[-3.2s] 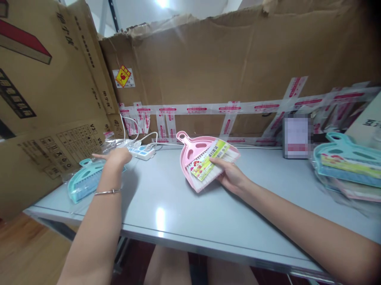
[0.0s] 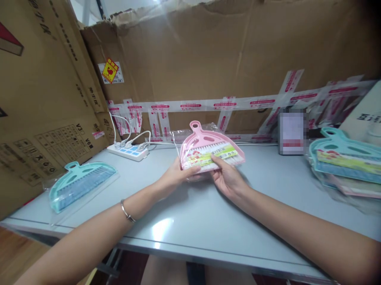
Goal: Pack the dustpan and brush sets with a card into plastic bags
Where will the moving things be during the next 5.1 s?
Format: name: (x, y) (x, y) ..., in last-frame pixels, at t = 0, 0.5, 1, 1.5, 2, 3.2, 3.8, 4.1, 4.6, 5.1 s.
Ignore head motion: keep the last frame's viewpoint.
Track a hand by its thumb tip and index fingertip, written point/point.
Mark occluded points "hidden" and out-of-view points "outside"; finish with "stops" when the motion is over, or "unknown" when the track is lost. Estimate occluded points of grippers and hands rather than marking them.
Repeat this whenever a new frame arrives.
pink dustpan: (210, 150) (196, 146) (197, 147) (196, 144) (193, 142) (191, 159) (188, 152) (190, 155) (204, 162) (208, 156)
pink brush with white bristles: (206, 146) (193, 143) (195, 143) (194, 140) (192, 139) (189, 155) (185, 152) (187, 152) (202, 159) (208, 151)
yellow-green label card: (210, 157) (197, 149) (199, 150) (197, 148) (194, 148) (196, 167) (204, 176) (209, 178) (226, 175) (234, 174)
clear plastic bag: (196, 142) (197, 149) (198, 157) (197, 154) (192, 148) (192, 162) (191, 156) (190, 159) (105, 127) (111, 151)
left hand: (200, 166)/(198, 153) (186, 159)/(188, 154) (188, 157)/(185, 159) (187, 158)/(182, 152) (180, 152)/(174, 145) (183, 153)/(182, 156) (178, 150)/(172, 145) (171, 145)/(171, 152) (82, 138)/(78, 133) (193, 151)/(191, 136)
right hand: (211, 156)/(214, 147) (214, 158)/(229, 164) (215, 155)/(214, 150) (214, 151)/(211, 149) (210, 153)/(217, 150) (213, 154)/(214, 153) (203, 161)/(209, 159) (204, 161)/(203, 157) (213, 154)/(213, 153) (216, 149)/(211, 149)

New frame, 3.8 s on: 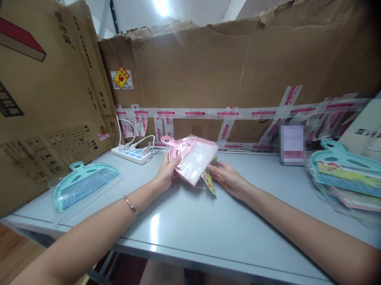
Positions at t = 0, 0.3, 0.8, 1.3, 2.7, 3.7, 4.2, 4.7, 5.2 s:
pink dustpan: (192, 158) (194, 160) (207, 168) (211, 162) (203, 179) (169, 169) (174, 165) (171, 161) (171, 161)
pink brush with white bristles: (190, 157) (192, 157) (205, 165) (212, 157) (200, 165) (207, 170) (215, 168) stops
yellow-green label card: (208, 181) (213, 184) (229, 182) (237, 182) (254, 152) stops
clear plastic bag: (195, 162) (194, 164) (113, 129) (120, 154) stops
teal dustpan: (346, 169) (346, 169) (346, 169) (346, 169) (346, 169) (346, 169) (346, 169) (310, 153) (286, 115)
teal brush with blue bristles: (346, 166) (346, 166) (346, 166) (346, 166) (346, 166) (346, 166) (346, 166) (307, 151) (285, 117)
yellow-green label card: (349, 174) (349, 174) (349, 174) (349, 174) (349, 174) (349, 174) (349, 174) (314, 156) (277, 129)
clear plastic bag: (345, 177) (345, 177) (345, 177) (345, 177) (345, 177) (345, 177) (345, 177) (315, 155) (294, 117)
left hand: (182, 155)/(176, 150) (176, 149)/(175, 156) (91, 138)/(87, 133) (198, 156)/(196, 141) (193, 152)/(186, 144) (159, 186)/(165, 191) (161, 172)/(169, 167) (179, 162)/(187, 158) (237, 133)/(227, 126)
right hand: (206, 166)/(212, 165) (208, 166)/(207, 163) (216, 160)/(216, 159) (220, 155)/(214, 155) (199, 163)/(193, 155) (211, 176)/(201, 183) unknown

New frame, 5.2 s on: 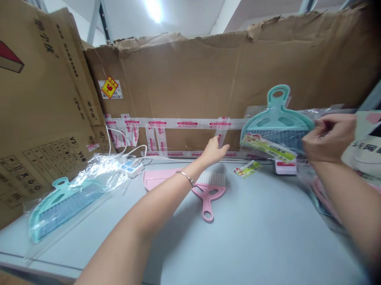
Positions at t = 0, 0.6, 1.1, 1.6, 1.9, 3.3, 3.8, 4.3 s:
teal dustpan: (278, 128) (235, 130) (201, 174) (200, 183) (198, 182) (173, 177) (170, 171) (169, 170)
teal brush with blue bristles: (277, 130) (236, 129) (201, 171) (199, 179) (195, 177) (205, 180) stops
yellow-green label card: (269, 146) (248, 186) stops
clear plastic bag: (286, 131) (237, 137) (207, 175) (109, 154) (106, 158) stops
pink dustpan: (324, 194) (324, 194) (324, 194) (324, 194) (324, 194) (324, 194) (324, 194) (322, 143)
pink brush with white bristles: hidden (327, 191) (327, 191) (327, 191) (327, 191) (327, 191) (327, 191) (319, 145)
yellow-green label card: (336, 203) (336, 203) (336, 203) (336, 203) (336, 203) (336, 203) (336, 203) (308, 186)
clear plastic bag: (321, 198) (321, 198) (321, 198) (321, 198) (321, 198) (321, 198) (321, 198) (313, 149)
left hand: (230, 146)/(220, 137) (221, 136)/(218, 134) (184, 162)/(192, 162) (95, 148)/(75, 143) (153, 164)/(153, 146) (160, 196)/(173, 195) (162, 185)/(171, 180) (164, 179)/(174, 175)
right hand: (312, 126)/(312, 120) (260, 147)/(277, 147) (215, 172)/(220, 170) (213, 177)/(216, 171) (208, 177)/(210, 171) (221, 182)/(210, 180) unknown

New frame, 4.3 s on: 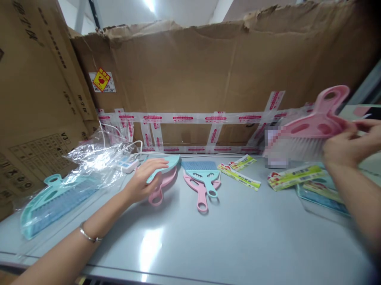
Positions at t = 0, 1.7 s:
pink dustpan: (310, 133) (200, 172)
pink brush with white bristles: (307, 136) (198, 169)
yellow-green label card: (296, 176) (281, 183)
clear plastic bag: (301, 139) (102, 152)
left hand: (159, 173)/(169, 169) (97, 147)/(77, 144)
right hand: (340, 128)/(344, 119) (215, 167)/(214, 166)

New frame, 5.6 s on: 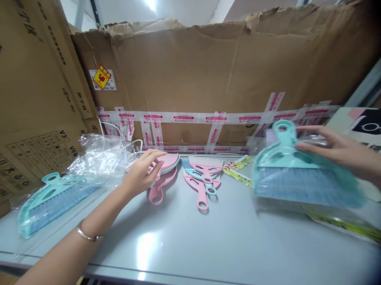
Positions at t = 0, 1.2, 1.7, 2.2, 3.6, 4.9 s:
pink dustpan: (165, 162) (147, 162) stops
yellow-green label card: (348, 227) (348, 227) (348, 227) (348, 227) (348, 227) (262, 186)
teal dustpan: (301, 173) (189, 163) (196, 161) (200, 166) (194, 182) (160, 155)
teal brush with blue bristles: (298, 171) (188, 160) (195, 159) (199, 163) (201, 180) (219, 165)
clear plastic bag: (301, 180) (179, 151) (181, 150) (166, 135) (92, 145) (92, 145)
right hand: (290, 144)/(288, 132) (202, 171)/(201, 178) (212, 168)/(213, 164) (218, 169)/(219, 163) (194, 174)/(192, 171) (261, 185)/(263, 183)

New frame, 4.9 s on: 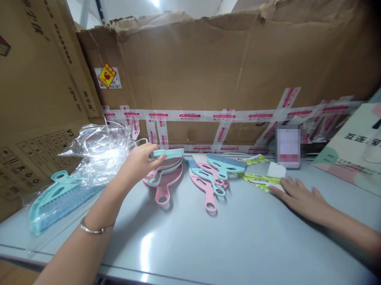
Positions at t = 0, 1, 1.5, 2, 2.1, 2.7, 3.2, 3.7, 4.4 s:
yellow-green label card: (274, 188) (283, 184) stops
teal dustpan: (167, 154) (197, 170) (196, 168) (191, 169) (190, 169) (199, 179) (202, 184) (199, 179) (205, 181)
teal brush with blue bristles: (226, 165) (226, 165) (235, 166) (229, 156) (247, 143) (201, 175) (203, 180) (198, 175) (202, 177)
left hand: (165, 155)/(154, 160) (167, 146)/(169, 137) (177, 161)/(177, 159) (176, 156)/(177, 153) (176, 155)/(177, 153) (192, 166)/(190, 159) (199, 175)/(195, 165) (191, 168)/(189, 165) (197, 176)/(193, 169)
right hand: (273, 187)/(275, 184) (214, 170)/(212, 166) (230, 165)/(225, 156) (238, 160)/(234, 160) (258, 149)/(258, 152) (209, 160)/(206, 158) (214, 168)/(209, 163) (215, 170)/(213, 165) (215, 170)/(210, 171)

